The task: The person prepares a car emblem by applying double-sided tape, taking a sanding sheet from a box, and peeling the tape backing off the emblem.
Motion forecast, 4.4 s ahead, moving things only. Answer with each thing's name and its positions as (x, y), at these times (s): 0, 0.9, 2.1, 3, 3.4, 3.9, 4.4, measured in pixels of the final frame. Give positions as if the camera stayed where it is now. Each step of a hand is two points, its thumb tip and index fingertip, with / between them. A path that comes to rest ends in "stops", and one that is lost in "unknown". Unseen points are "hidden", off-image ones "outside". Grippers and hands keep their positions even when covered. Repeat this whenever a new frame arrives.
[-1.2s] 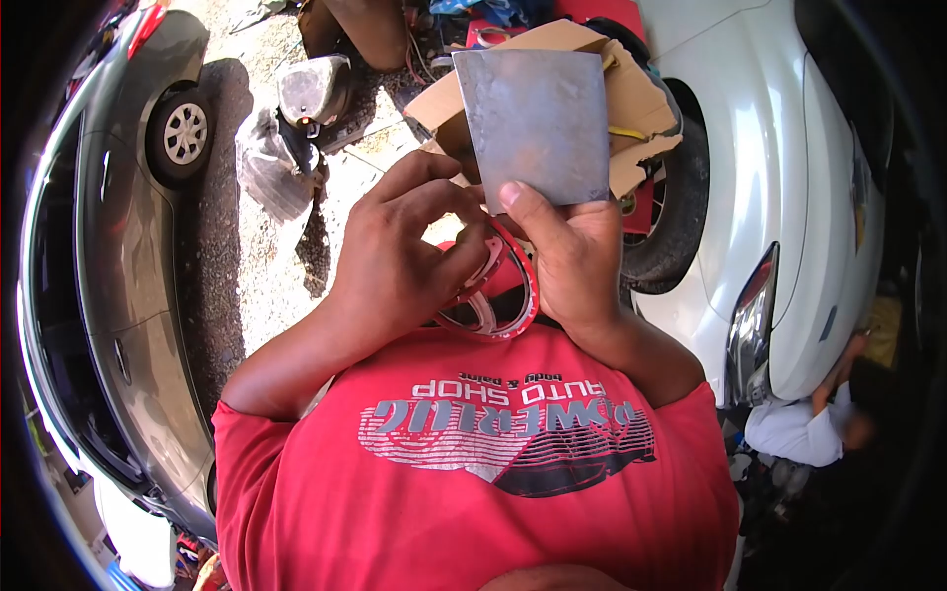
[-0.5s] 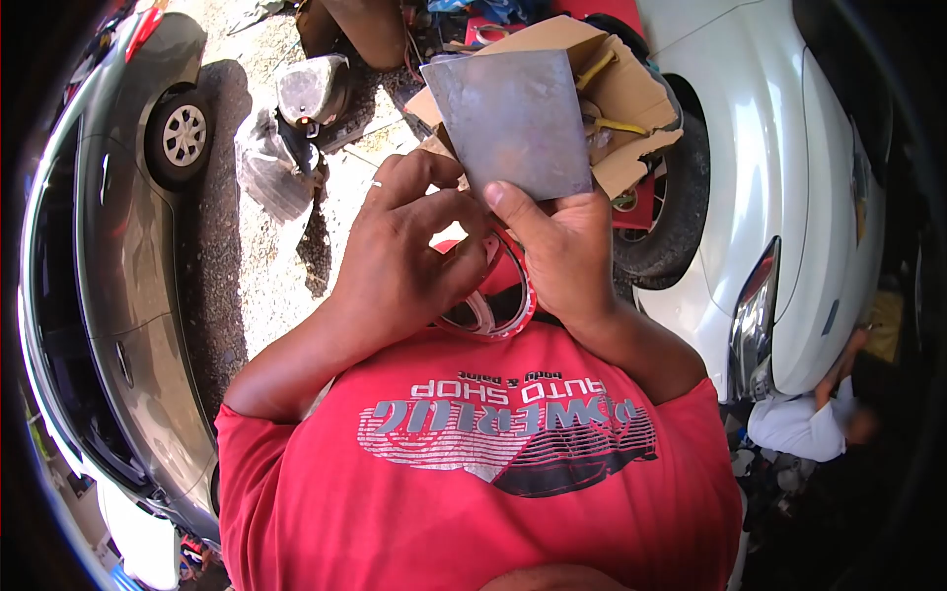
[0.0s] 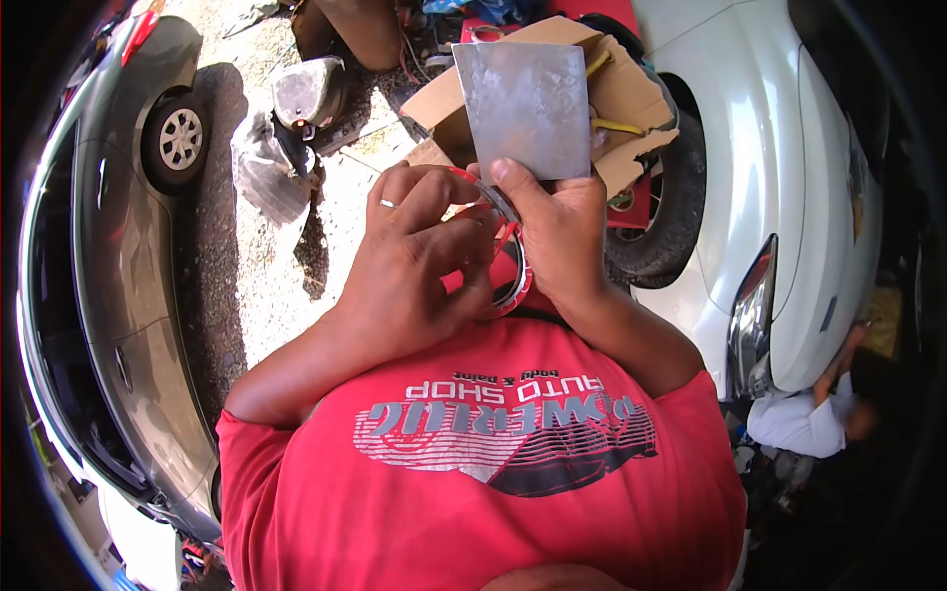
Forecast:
gray sanding sheet: (525, 111) (629, 44) (574, 117) (490, 149) (464, 159) (467, 154) (452, 134)
chrome Toyota emblem: (485, 254) (522, 112) (506, 249) (478, 297) (469, 307) (474, 305) (464, 283)
red tape backing strip: (511, 230) (471, 88) (320, 195) (410, 227) (438, 216) hidden hidden
left hand: (473, 268)/(479, 249) (413, 290)/(413, 274) (167, 146)/(171, 141) (371, 209)/(362, 206) (405, 157)/(401, 155) (334, 195)/(332, 155) (448, 278)/(442, 221)
right hand: (503, 162)/(496, 147) (588, 69)/(594, 53) (553, 168)/(548, 142) (493, 212)/(482, 179) (471, 228)/(458, 193) (476, 223)/(463, 188) (464, 195)/(452, 165)

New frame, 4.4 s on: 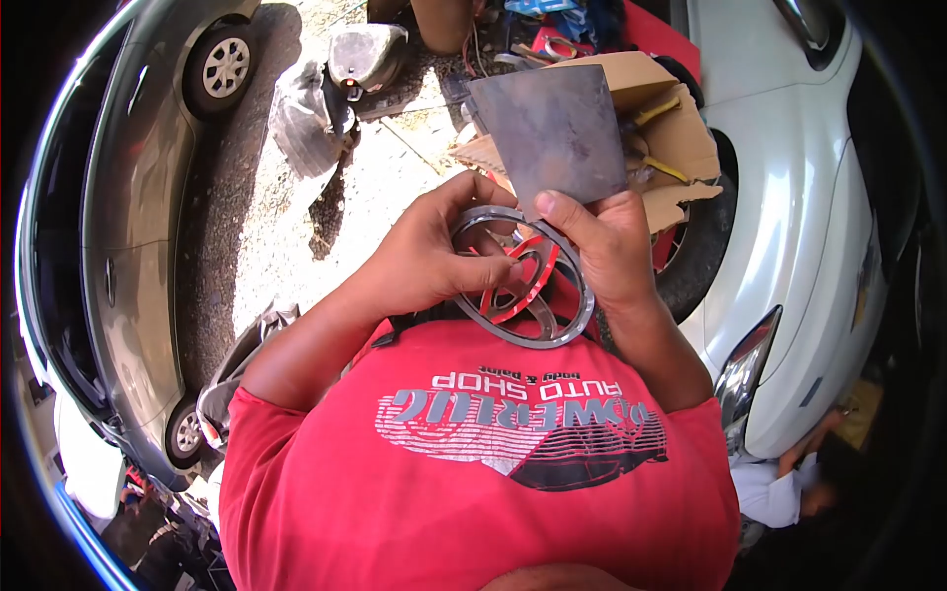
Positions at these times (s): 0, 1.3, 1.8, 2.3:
gray sanding sheet: (550, 134) (598, 174) (700, 162) (659, 180)
chrome Toyota emblem: (522, 278) (500, 274) (496, 260) (493, 195)
left hand: (510, 269)/(511, 213) (477, 273)/(508, 233) (487, 256)/(506, 236) (475, 216)/(485, 149)
right hand: (547, 194)/(540, 163) (588, 234)/(589, 191) (650, 237)/(654, 185) (628, 233)/(623, 199)

